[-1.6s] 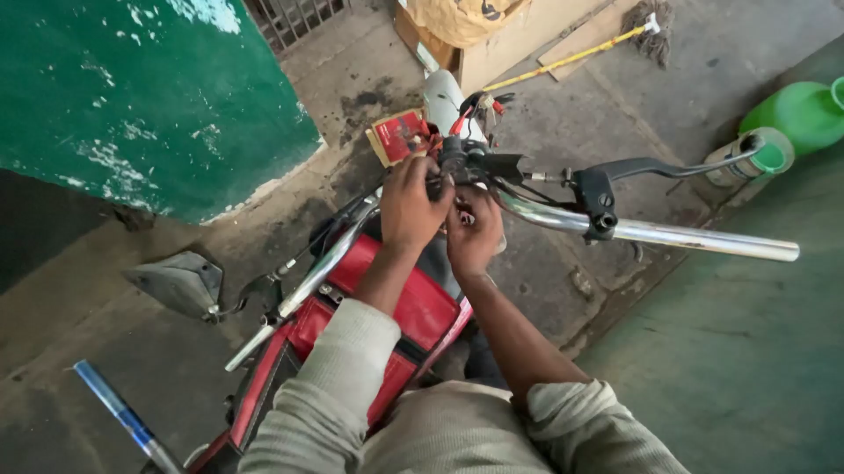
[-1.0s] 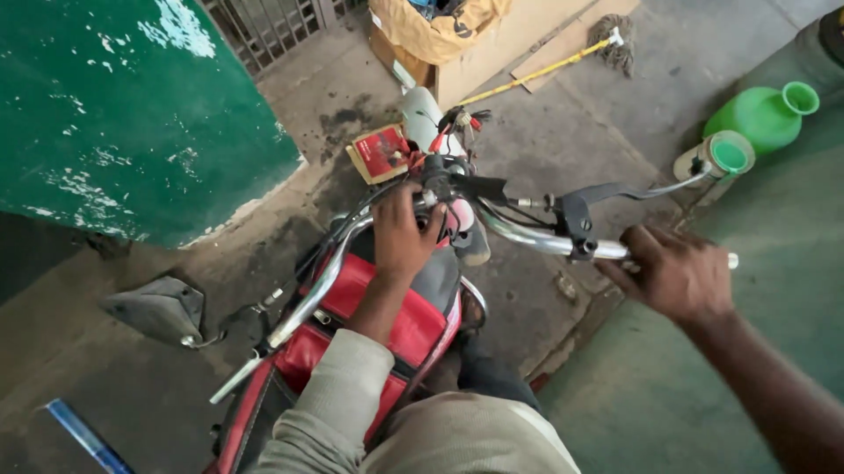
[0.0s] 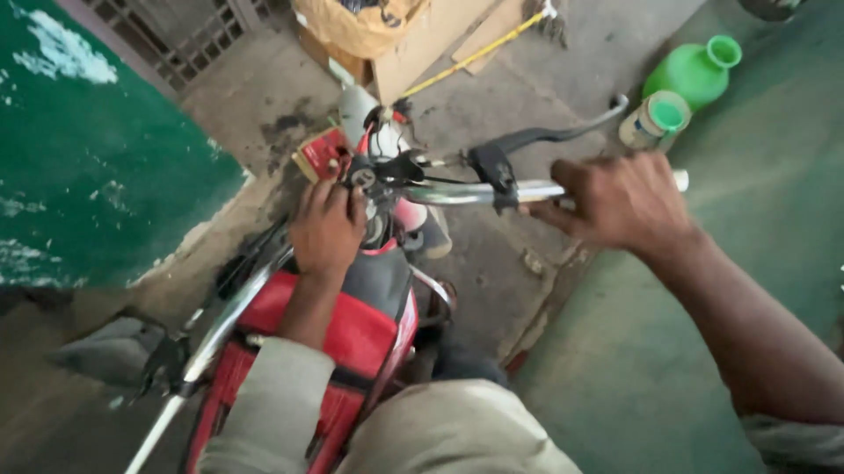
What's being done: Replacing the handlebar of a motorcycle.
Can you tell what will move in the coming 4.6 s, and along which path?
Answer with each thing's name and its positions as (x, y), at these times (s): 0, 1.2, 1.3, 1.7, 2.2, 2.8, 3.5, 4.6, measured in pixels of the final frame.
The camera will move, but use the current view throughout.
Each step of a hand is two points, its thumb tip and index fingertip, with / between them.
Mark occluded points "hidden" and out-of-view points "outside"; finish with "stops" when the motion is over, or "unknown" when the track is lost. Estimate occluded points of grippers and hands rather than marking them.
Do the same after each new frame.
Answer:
chrome handlebar: (353, 198) (348, 204) (352, 203) (350, 206) (351, 213) stops
black brake lever with long silver tip: (521, 140) (516, 144) (520, 143) (516, 147) (515, 151) (512, 154) (509, 161) (507, 159)
black clutch lever with mount: (169, 366) (183, 361) (186, 358) (181, 367) (187, 371) (178, 367) (183, 358) (179, 360)
left hand: (357, 191)/(343, 195) (353, 192)/(341, 203) (359, 196)/(343, 211) (364, 204)/(336, 201) (359, 214)/(350, 226) (370, 219)/(350, 224) (376, 220)/(351, 239) (370, 229)/(336, 203)
right hand: (528, 204)/(571, 189) (527, 219)/(567, 201) (525, 220)/(565, 200) (519, 227)/(566, 207) (522, 231)/(563, 211) (521, 238)/(566, 214) (521, 238)/(551, 207) (522, 240)/(548, 211)

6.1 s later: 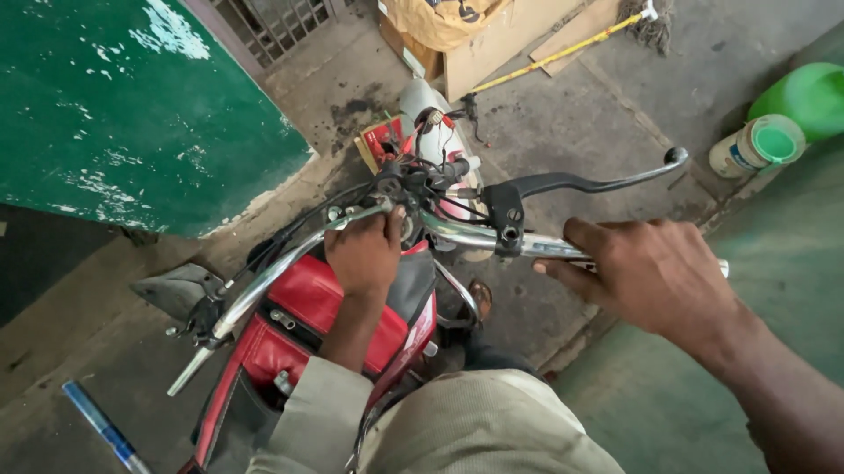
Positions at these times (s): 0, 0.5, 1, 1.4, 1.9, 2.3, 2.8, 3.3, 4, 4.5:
small metal handlebar clamp: (385, 204) (389, 212) (385, 208) (386, 207) (391, 213) (387, 223) (308, 383) (293, 387) stops
black brake lever with long silver tip: (543, 183) (541, 184) (541, 184) (543, 186) (547, 184) (550, 184) (571, 181) (582, 172) (586, 164) (590, 214)
black clutch lever with mount: (202, 320) (206, 322) (206, 321) (207, 320) (209, 318) (213, 315) (205, 328) (218, 327) (202, 307) (209, 301)
left hand: (398, 215)/(381, 227) (407, 220)/(376, 220) (397, 216)/(380, 231) (393, 213)/(378, 226) (405, 226)/(373, 197) (394, 245)/(368, 211) (323, 399)/(298, 367) (283, 382)/(234, 361) (239, 309)/(188, 279) (254, 307)/(211, 269)
right hand: (540, 269)/(576, 243) (543, 273)/(576, 245) (544, 276)/(576, 250) (546, 273)/(578, 248) (549, 278)/(578, 250) (545, 277)/(579, 250) (580, 266)/(625, 260) (589, 262)/(626, 238) (600, 233)/(641, 187) (396, 247)/(378, 193)

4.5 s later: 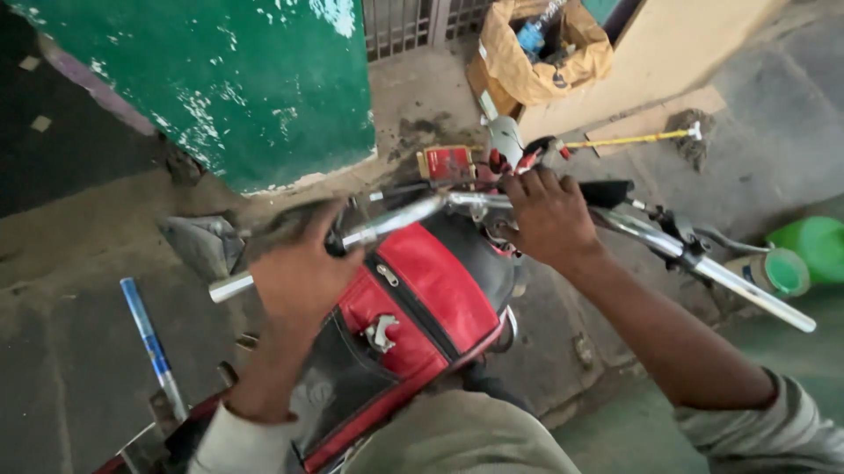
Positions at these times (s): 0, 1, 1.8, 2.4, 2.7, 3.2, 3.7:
chrome handlebar: (491, 201) (498, 198) (501, 196) (505, 203) (498, 206) (514, 206) (520, 209)
black brake lever with long silver tip: (705, 241) (693, 140) (663, 92) (670, 98) (684, 125) (714, 139) hidden
black clutch lever with mount: (323, 230) (315, 190) (320, 239) (304, 264) (306, 281) (311, 245) (329, 286)
left hand: (360, 250)/(335, 202) (337, 202)/(314, 160) (339, 243)/(319, 223) (326, 276)/(333, 270) (325, 279)/(307, 255) (330, 259)/(336, 254) (346, 293)/(326, 272)
right hand: (500, 233)/(505, 181) (555, 187)/(536, 176) (552, 189)/(525, 161) (551, 186)/(541, 170) (548, 194)/(551, 183) (566, 207)/(575, 186) (581, 192)/(587, 186)

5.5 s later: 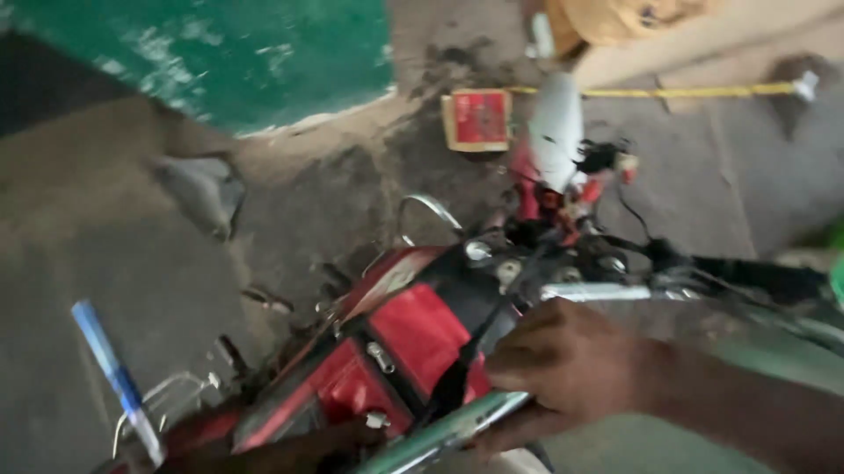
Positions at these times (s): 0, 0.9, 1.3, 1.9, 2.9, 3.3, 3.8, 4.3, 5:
chrome handlebar: (613, 292) (683, 315) (683, 319) (678, 319) (694, 306) (714, 342) (639, 244) (553, 276) (512, 243)
black brake lever with long silver tip: hidden hidden hidden hidden hidden hidden outside outside (667, 425)
black clutch lever with mount: hidden outside outside outside (306, 274) (304, 211) hidden hidden hidden
left hand: outside/(388, 442) outside/(366, 420) outside/(356, 377) outside/(344, 392) unknown
right hand: (502, 451)/(527, 386) (592, 412)/(578, 346) (600, 399)/(588, 352) (601, 396)/(593, 346) (496, 439)/(517, 372) (555, 375)/(584, 284) (375, 416)/(373, 368) unknown

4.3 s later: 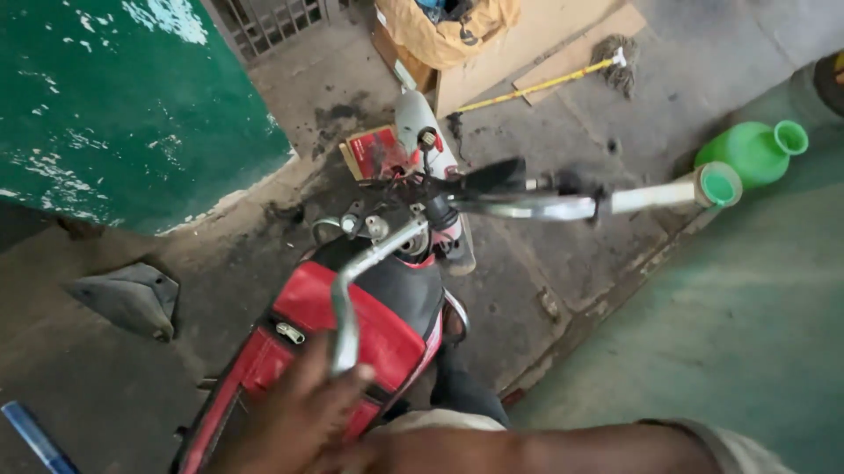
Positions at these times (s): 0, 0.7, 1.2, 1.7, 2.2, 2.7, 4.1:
chrome handlebar: (396, 240) (373, 234) (381, 236) (310, 273) (276, 232) (180, 166) (548, 473)
black brake lever with long silver tip: (587, 191) (521, 315) (535, 334) (551, 268) (533, 240) (599, 244) (582, 225)
left hand: (358, 371)/(346, 358) (283, 321)/(266, 305) (469, 315)/(475, 282) (476, 268)/(468, 253) (448, 200)/(430, 210) (239, 166)/(231, 157) (716, 353)/outside

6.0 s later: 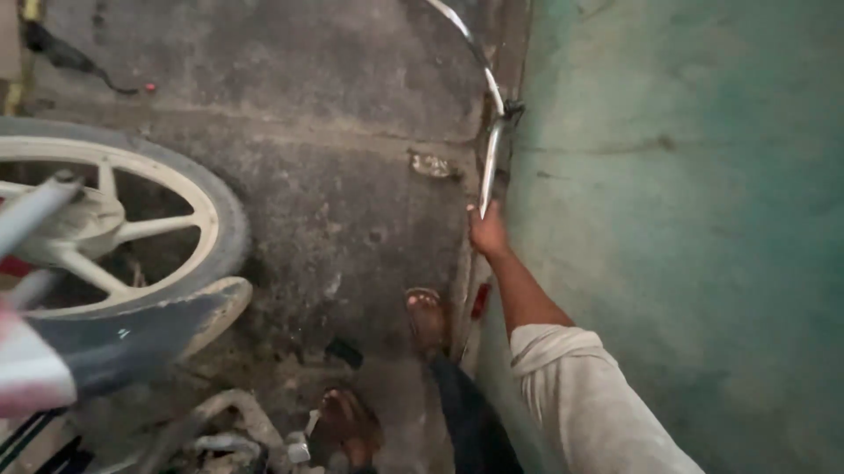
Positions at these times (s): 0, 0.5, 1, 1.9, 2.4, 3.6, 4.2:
right hand: (472, 197)/(485, 200) (451, 295)/(459, 280) (478, 344)/(473, 327) outside outside unknown

